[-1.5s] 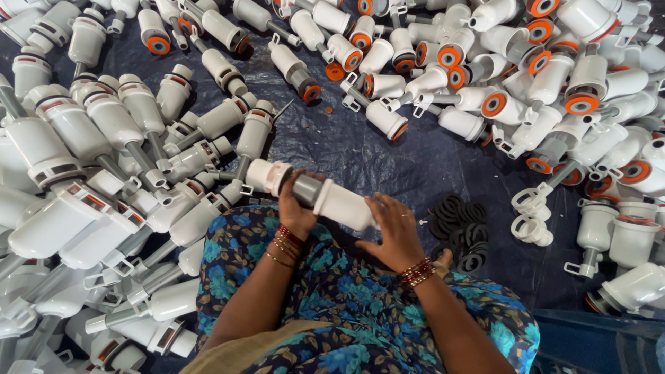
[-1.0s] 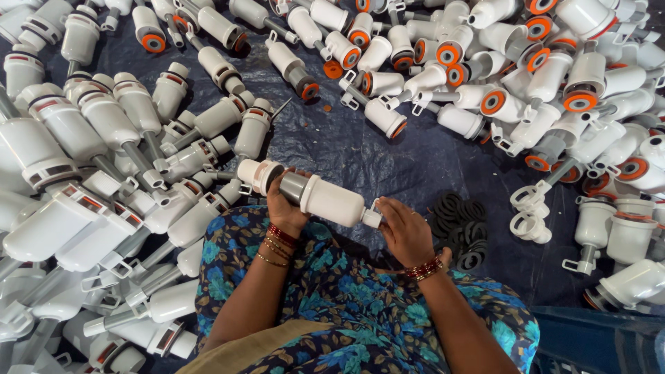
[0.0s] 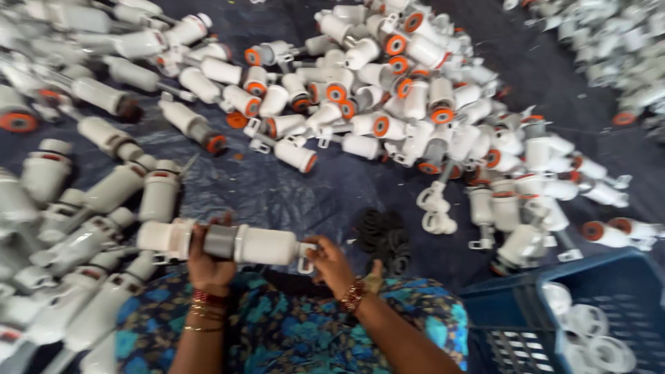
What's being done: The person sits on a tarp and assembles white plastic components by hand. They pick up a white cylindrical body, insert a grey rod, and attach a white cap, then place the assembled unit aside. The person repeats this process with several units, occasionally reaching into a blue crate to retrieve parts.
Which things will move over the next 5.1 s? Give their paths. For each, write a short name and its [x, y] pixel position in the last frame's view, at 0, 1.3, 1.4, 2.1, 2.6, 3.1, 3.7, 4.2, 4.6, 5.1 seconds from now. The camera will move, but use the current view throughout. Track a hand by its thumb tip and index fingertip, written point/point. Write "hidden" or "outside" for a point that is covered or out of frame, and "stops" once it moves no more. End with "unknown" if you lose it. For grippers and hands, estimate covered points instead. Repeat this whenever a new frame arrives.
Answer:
grey rod with float and orange seal: [220, 241] [223, 259] [222, 259] [250, 263] [241, 262] [238, 265] [242, 263] [245, 263] [240, 262] [238, 263]
white slotted threaded valve base: [166, 238] [174, 256] [168, 251] [200, 254] [191, 258] [189, 261] [195, 262] [194, 260] [190, 261] [187, 263]
white cylindrical valve body: [266, 246] [269, 260] [266, 264] [286, 270] [283, 266] stops
small white cap with loop: [306, 257] [306, 275] [305, 279] [317, 278] [318, 271] [321, 274] [319, 280] [321, 269] [323, 272] [317, 267]
left hand: [197, 222]/[206, 220] [198, 239]/[209, 242] [197, 240]/[213, 242] [231, 243]/[231, 246] [220, 243]/[227, 246] [219, 248]/[224, 247] [220, 245]/[227, 248] [223, 243]/[231, 246] [218, 245]/[223, 247] [214, 246]/[221, 249]
right hand: [307, 251]/[305, 239] [302, 285]/[306, 254] [306, 305]/[302, 265] [319, 287]/[316, 271] [328, 262]/[314, 277] [337, 253]/[328, 256] [322, 272]/[323, 260] [323, 270]/[324, 257] [339, 255]/[320, 264] [320, 274]/[326, 252]

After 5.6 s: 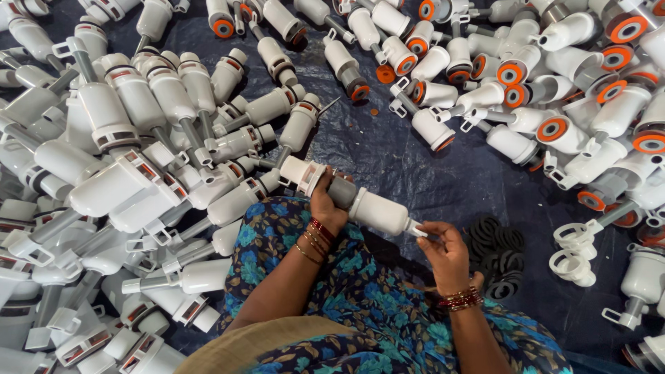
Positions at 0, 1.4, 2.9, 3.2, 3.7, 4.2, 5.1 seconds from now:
grey rod with float and orange seal: [343, 192] [347, 193] [352, 199] [352, 197] [356, 198] [359, 199] [363, 204]
white cylindrical valve body: [379, 213] [386, 216] [394, 225] [406, 221] [438, 223] [419, 203] [390, 184]
small white cap with loop: [417, 230] [420, 239] hidden [428, 280] stops
right hand: [420, 240]/[426, 225] [430, 229]/[425, 233] [396, 243]/[416, 217] [412, 239]/[430, 215] [452, 224]/[463, 220] [454, 221]/[465, 214] [420, 232]/[418, 230]

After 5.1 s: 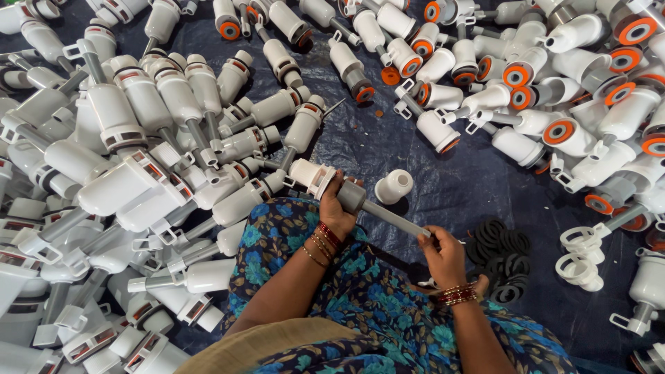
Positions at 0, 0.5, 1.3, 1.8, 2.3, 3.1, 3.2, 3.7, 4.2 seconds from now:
small white cap with loop: [427, 283] [427, 283] [421, 265] [418, 255] [424, 221] [428, 204] stops
right hand: [423, 234]/[420, 232] [421, 261]/[445, 244] [413, 281]/[420, 277] [418, 265]/[422, 258] [431, 234]/[439, 221] [424, 239]/[426, 230] [423, 239]/[425, 230] [419, 259]/[434, 265] [399, 268]/[397, 266]

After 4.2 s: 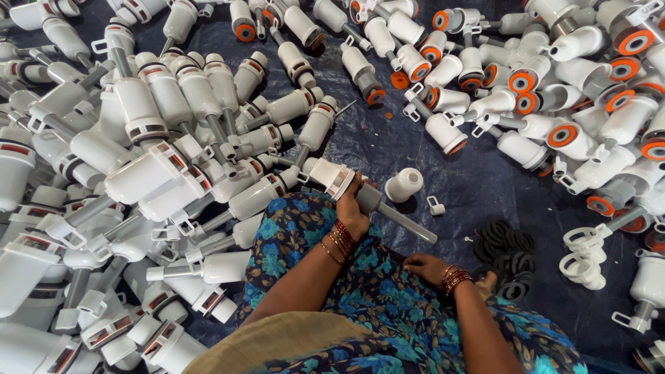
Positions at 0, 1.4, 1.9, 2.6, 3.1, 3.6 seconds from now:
right hand: [406, 268]/[404, 267] [408, 265]/[418, 268] [409, 263]/[418, 263] [419, 255]/[426, 256] [422, 278]/[415, 277] outside

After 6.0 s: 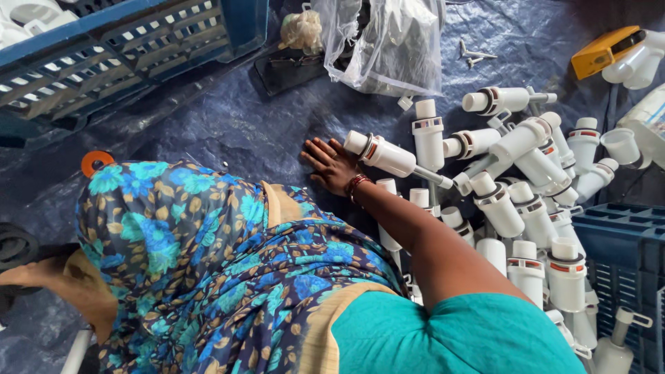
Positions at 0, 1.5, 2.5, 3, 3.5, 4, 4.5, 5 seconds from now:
grey rod with float and orange seal: hidden hidden [232, 111] outside outside outside outside outside
white slotted threaded valve base: hidden hidden [322, 133] outside outside outside outside outside
right hand: [311, 177]/[301, 151] [224, 210]/[217, 185] [335, 138]/[318, 118] [570, 5]/outside outside outside outside outside

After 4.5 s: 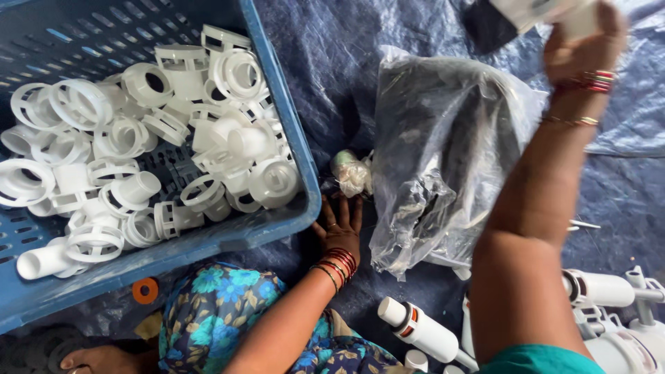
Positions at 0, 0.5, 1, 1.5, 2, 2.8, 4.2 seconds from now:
grey rod with float and orange seal: [488, 23] [451, 27] [393, 34] [453, 373] outside outside outside
white slotted threaded valve base: [556, 12] [412, 34] [451, 63] outside outside outside outside
off-white plastic cup: hidden [435, 37] [501, 24] outside hidden hidden hidden
left hand: [350, 237]/[360, 195] [351, 275]/[345, 209] [355, 278]/[353, 206] [305, 343]/[301, 297] [248, 326]/[250, 296] outside outside
right hand: [602, 5]/outside [446, 12]/[440, 33] [445, 71]/[484, 58] outside outside outside outside

